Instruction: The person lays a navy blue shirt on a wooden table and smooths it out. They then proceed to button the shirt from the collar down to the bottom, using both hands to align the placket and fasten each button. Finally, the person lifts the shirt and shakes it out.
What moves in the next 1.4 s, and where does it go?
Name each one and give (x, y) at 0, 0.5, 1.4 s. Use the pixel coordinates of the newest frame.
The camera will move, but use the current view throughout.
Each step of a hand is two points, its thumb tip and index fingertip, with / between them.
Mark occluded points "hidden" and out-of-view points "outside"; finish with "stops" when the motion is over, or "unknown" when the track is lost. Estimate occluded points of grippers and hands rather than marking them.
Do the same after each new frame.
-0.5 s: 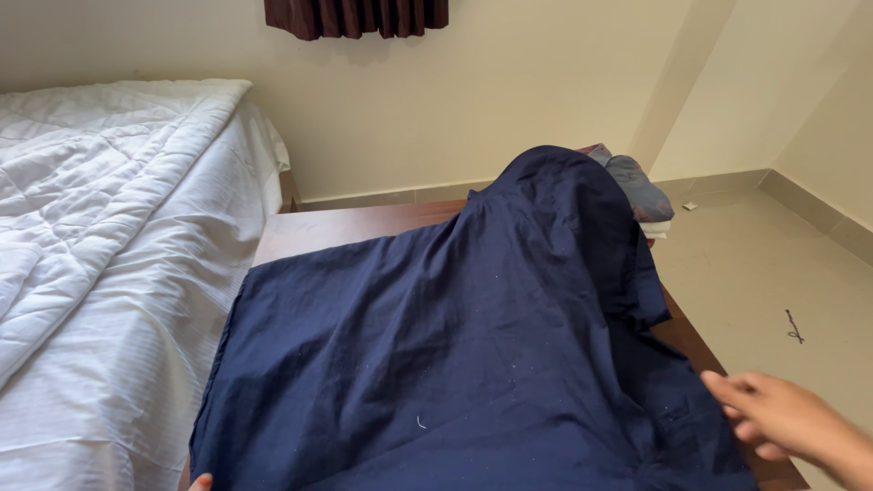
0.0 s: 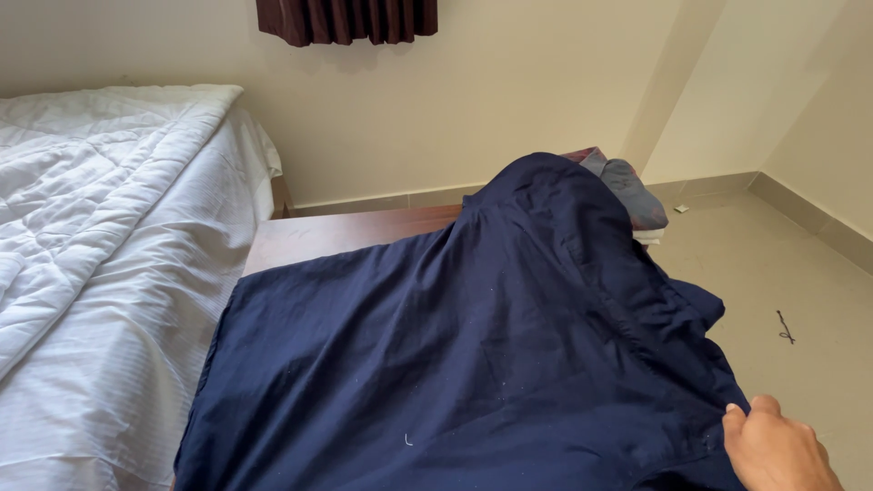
navy blue shirt: (464, 366) (466, 366) (472, 307)
right hand: (735, 407)/(765, 410) (698, 426)/(746, 436) (592, 222)/(620, 219)

